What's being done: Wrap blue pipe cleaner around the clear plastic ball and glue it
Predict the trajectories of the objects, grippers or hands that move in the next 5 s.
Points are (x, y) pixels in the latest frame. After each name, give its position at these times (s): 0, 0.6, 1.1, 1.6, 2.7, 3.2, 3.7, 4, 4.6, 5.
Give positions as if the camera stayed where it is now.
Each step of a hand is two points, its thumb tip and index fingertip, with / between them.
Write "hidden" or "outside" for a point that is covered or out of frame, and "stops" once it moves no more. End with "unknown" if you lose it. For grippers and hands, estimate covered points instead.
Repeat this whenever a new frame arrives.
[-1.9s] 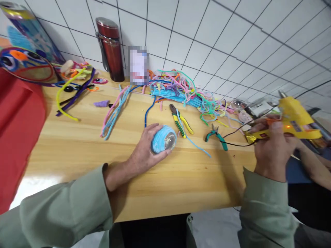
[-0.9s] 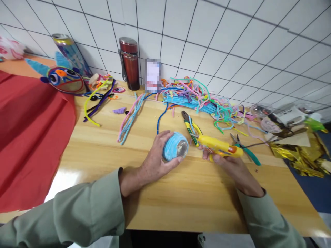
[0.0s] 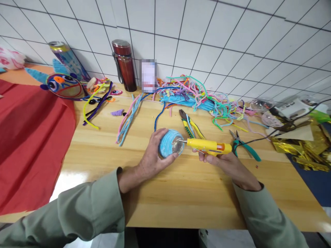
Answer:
yellow hot glue gun: (208, 147) (205, 150) stops
right hand: (203, 156)/(200, 156) (200, 159)/(198, 158) (197, 158)/(196, 157) (197, 158)/(195, 156) (196, 159)/(192, 153) (196, 159)/(192, 152) (196, 158)/(191, 154) (196, 158)/(191, 154) (196, 158)/(192, 154) (196, 158)/(193, 156)

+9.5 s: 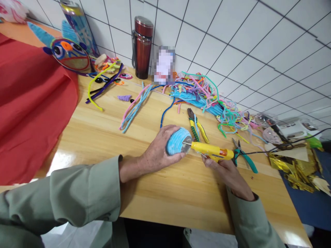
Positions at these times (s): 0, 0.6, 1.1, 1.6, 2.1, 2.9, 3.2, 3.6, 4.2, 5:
yellow hot glue gun: (212, 151) (212, 151) (212, 151) (217, 150) (282, 145) (253, 162) (247, 159) (241, 156) (234, 152) (251, 149)
teal-handled pliers: (241, 154) (241, 154) (241, 154) (241, 154) (241, 154) (238, 154) (238, 154) (233, 151) (222, 145) (223, 143)
right hand: (204, 159)/(200, 159) (204, 160)/(201, 159) (204, 159)/(201, 159) (210, 158)/(207, 161) (267, 153)/(262, 148) (262, 173)/(255, 159) (257, 171)/(248, 156) (250, 166)/(242, 151) (246, 162)/(237, 148) (251, 158)/(247, 145)

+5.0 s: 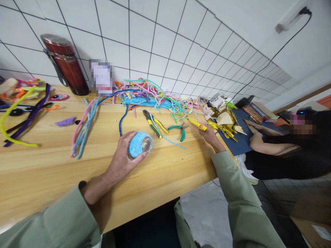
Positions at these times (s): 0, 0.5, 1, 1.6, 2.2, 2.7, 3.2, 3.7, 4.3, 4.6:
clear plastic ball wrapped in blue: (140, 145) (140, 145) (140, 145) (140, 145) (142, 145) (143, 145) (142, 147) (142, 154) stops
yellow hot glue gun: (198, 125) (194, 129) (190, 129) (192, 129) stops
light blue pipe cleaner: (165, 138) (165, 138) (165, 138) (165, 138) (164, 137) (164, 126) (136, 133) (124, 205) (158, 212) (154, 204)
left hand: (144, 150)/(137, 133) (144, 150)/(137, 133) (144, 151)/(137, 133) (144, 151)/(137, 133) (145, 152)/(137, 133) (146, 152)/(139, 133) (132, 142)/(132, 131) (125, 187)/(123, 197) (134, 180)/(136, 189) (129, 178)/(132, 185)
right hand: (200, 131)/(195, 123) (198, 134)/(194, 126) (195, 134)/(191, 128) (199, 134)/(194, 128) (171, 140)/(170, 140) (167, 136)/(170, 138) (148, 140)/(153, 140) (136, 206)/(136, 214) (165, 212)/(159, 221) (166, 208)/(161, 218)

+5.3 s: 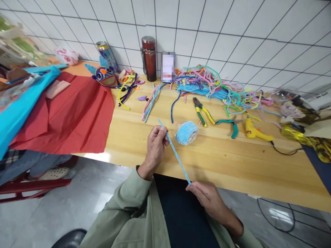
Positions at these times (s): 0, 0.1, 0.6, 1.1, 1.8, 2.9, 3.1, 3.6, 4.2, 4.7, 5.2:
clear plastic ball wrapped in blue: (187, 133) (187, 133) (187, 133) (187, 133) (191, 120) (191, 126) stops
light blue pipe cleaner: (177, 158) (178, 154) (179, 156) (192, 139) (228, 92) (230, 97) (246, 97) (233, 94) (221, 102) (227, 99) (231, 99)
left hand: (168, 125)/(165, 133) (169, 125)/(166, 133) (163, 121)/(160, 129) (164, 98)/(171, 111) (194, 129)/(193, 111) (197, 125)/(192, 128) (197, 123)/(191, 128) (198, 136)/(197, 121) (192, 134)/(196, 114) stops
right hand: (189, 186)/(186, 195) (191, 184)/(188, 193) (194, 187)/(188, 191) (205, 179)/(202, 190) (205, 110)/(203, 117) (200, 117)/(200, 122) (201, 117)/(202, 123) (208, 115)/(209, 120) (200, 117)/(202, 122) (197, 119)/(201, 124) (197, 120)/(201, 125)

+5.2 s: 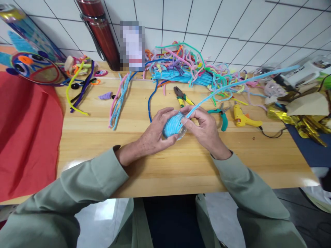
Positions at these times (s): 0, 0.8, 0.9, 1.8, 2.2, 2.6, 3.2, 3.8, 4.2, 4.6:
light blue pipe cleaner: (228, 87) (228, 84) (229, 85) (199, 80) (193, 93) (199, 97) (200, 101) (202, 106) (203, 105) (202, 108)
right hand: (180, 119)/(186, 125) (179, 120)/(185, 125) (179, 120)/(185, 125) (185, 122)/(187, 115) (181, 125)/(177, 119) (181, 125)/(177, 119) (181, 124)/(178, 122) (180, 124)/(178, 125) (180, 124)/(177, 125) (180, 124)/(177, 122)

